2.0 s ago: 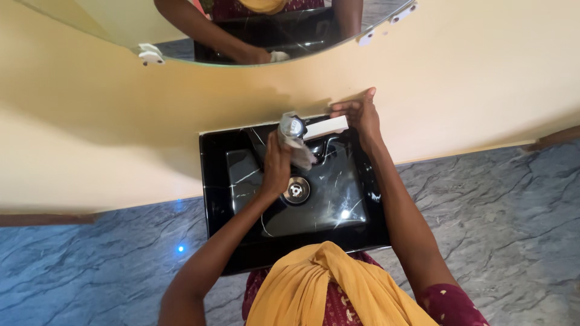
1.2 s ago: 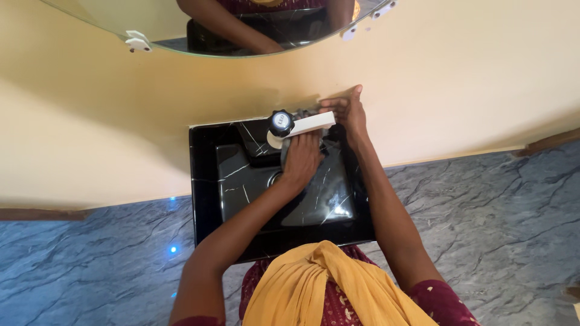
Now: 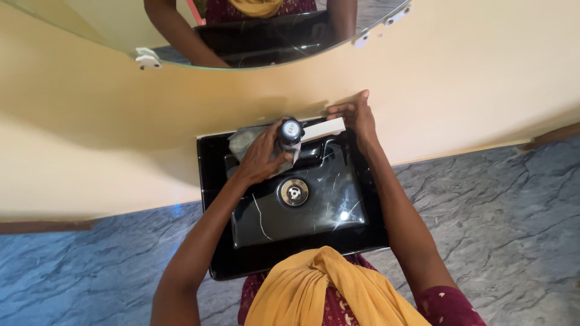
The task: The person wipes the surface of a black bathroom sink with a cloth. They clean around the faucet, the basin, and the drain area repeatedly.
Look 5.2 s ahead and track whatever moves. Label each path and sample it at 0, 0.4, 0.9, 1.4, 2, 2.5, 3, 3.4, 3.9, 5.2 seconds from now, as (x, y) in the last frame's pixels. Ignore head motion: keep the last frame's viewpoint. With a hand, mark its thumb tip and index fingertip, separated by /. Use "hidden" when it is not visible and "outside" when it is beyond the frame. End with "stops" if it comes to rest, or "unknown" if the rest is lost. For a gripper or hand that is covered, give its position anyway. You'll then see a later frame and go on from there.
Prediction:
grey cleaning cloth: (254, 145) (262, 134) (252, 154) (277, 165) (311, 151) (268, 165) (255, 149) (269, 147) (256, 137) (246, 156)
left hand: (293, 156)/(283, 122) (305, 156)/(294, 125) (289, 161)/(259, 134) (320, 191)/(306, 155) (331, 166)/(324, 132) (294, 188)/(284, 156) (288, 171)/(269, 134) (284, 163)/(274, 127) (302, 153)/(302, 124) (283, 159)/(266, 138)
right hand: (368, 91)/(331, 112) (368, 92)/(332, 112) (364, 92)/(330, 112) (365, 91)/(329, 112) (365, 92)/(330, 112) (367, 91)/(332, 112) (363, 91)/(329, 112) (364, 92)/(329, 111) (362, 92)/(327, 111) (356, 92)/(320, 112)

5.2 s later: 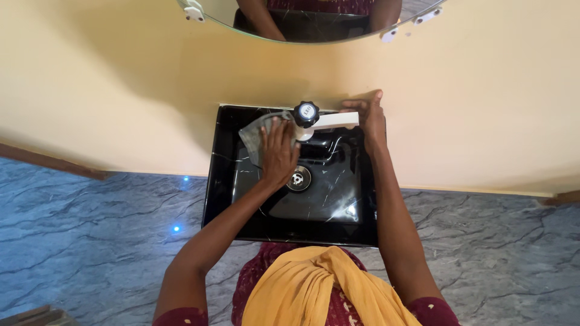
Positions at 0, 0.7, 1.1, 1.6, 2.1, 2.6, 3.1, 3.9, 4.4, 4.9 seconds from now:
grey cleaning cloth: (265, 134) (258, 123) (240, 134) (231, 175) (203, 207) (262, 212) (321, 237) (356, 136) (367, 145) (353, 220)
left hand: (298, 144)/(286, 121) (270, 139)/(272, 114) (230, 135)/(229, 114) (216, 187)/(210, 170) (200, 222)/(190, 221) (265, 233)/(251, 235) (317, 246)/(306, 234) (238, 183)/(234, 175) (246, 181)/(245, 169) (245, 183)/(242, 171)
right hand: (382, 91)/(344, 106) (384, 93)/(350, 108) (378, 92)/(346, 110) (376, 92)/(344, 104) (368, 100)/(337, 106) (351, 115)/(337, 108) (327, 240)/(320, 222) (366, 136)/(357, 124) (370, 169)/(380, 165) (344, 220)/(342, 216)

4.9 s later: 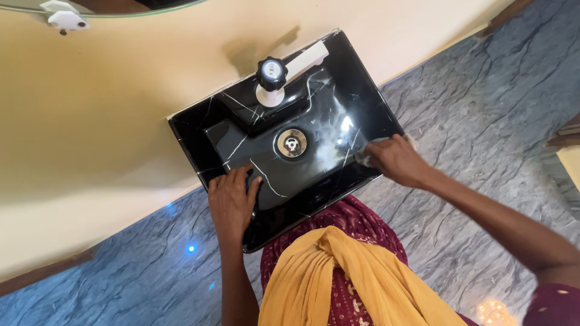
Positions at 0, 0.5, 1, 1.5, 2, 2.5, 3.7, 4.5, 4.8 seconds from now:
grey cleaning cloth: (376, 154) (279, 210) (344, 143) (290, 179) (284, 143) (338, 144) (332, 115) (234, 155) (215, 151)
left hand: (259, 177)/(248, 167) (241, 172)/(241, 159) (245, 176)/(240, 167) (245, 173)/(241, 166) (241, 178)/(237, 172) (241, 175)/(236, 169) (244, 172)/(241, 167) (226, 177)/(218, 166) (212, 187)/(200, 176)
right hand: (368, 159)/(363, 156) (259, 247)/(251, 235) (346, 158)/(335, 142) (308, 199)/(285, 196) (298, 168)/(276, 151) (351, 169)/(335, 152) (349, 131)/(328, 117) (247, 178)/(227, 153) (222, 172)/(207, 142)

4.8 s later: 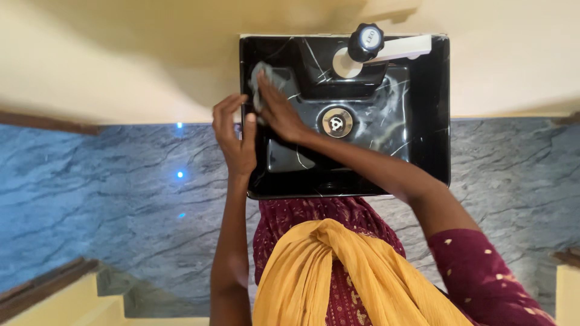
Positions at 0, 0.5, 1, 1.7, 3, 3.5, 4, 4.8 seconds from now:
grey cleaning cloth: (262, 87) (251, 69) (263, 117) (383, 159) (323, 157) (387, 151) (276, 146) (306, 168)
left hand: (250, 114)/(242, 99) (237, 102)/(240, 87) (234, 101)/(239, 82) (247, 106)/(251, 90) (261, 128)/(265, 100) (261, 128)/(263, 101) (245, 108)/(254, 91) (251, 108)/(257, 91)
right hand: (259, 110)/(259, 74) (256, 93)/(247, 54) (257, 145)/(261, 107) (374, 163)/(383, 155) (311, 167)/(326, 159) (374, 161)/(376, 159) (279, 149)/(279, 134) (305, 176)/(310, 159)

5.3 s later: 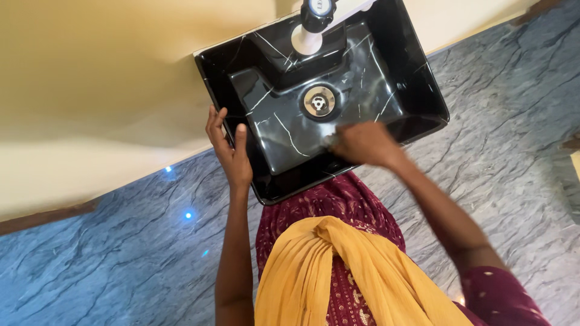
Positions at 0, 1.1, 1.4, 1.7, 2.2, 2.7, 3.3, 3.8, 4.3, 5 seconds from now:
grey cleaning cloth: (332, 141) (292, 176) (284, 187) (383, 134) (289, 181) (316, 122) (293, 118) (293, 125) (231, 83) (260, 69)
left hand: (240, 125)/(226, 109) (251, 128)/(235, 108) (252, 128)/(242, 111) (248, 131)/(238, 114) (239, 129)/(236, 114) (295, 142)/(289, 120) (288, 121)/(282, 121) (291, 132)/(273, 118) (260, 83)/(229, 76) (316, 92)/(272, 77)
right hand: (327, 145)/(340, 138) (289, 186)/(289, 170) (285, 199)/(287, 179) (376, 137)/(379, 128) (281, 201)/(273, 181) (325, 119)/(324, 121) (296, 116)/(291, 109) (294, 95)/(291, 98) (331, 47)/(321, 46) outside

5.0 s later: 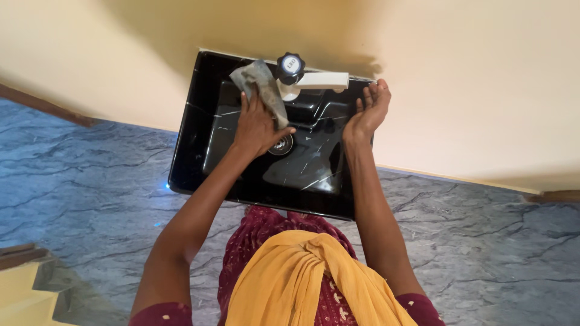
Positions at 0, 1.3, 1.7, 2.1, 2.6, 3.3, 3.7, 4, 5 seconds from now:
grey cleaning cloth: (260, 89) (315, 97) (286, 114) (259, 84) (259, 86) (302, 89) (295, 57) (305, 84) (299, 75)
left hand: (295, 130)/(269, 100) (316, 113)/(314, 103) (277, 131)/(291, 104) (258, 105)/(263, 75) (270, 109)/(267, 94) (310, 58)/(301, 59) (300, 74)/(303, 58) (307, 61)/(301, 63) (276, 65)/(289, 63)

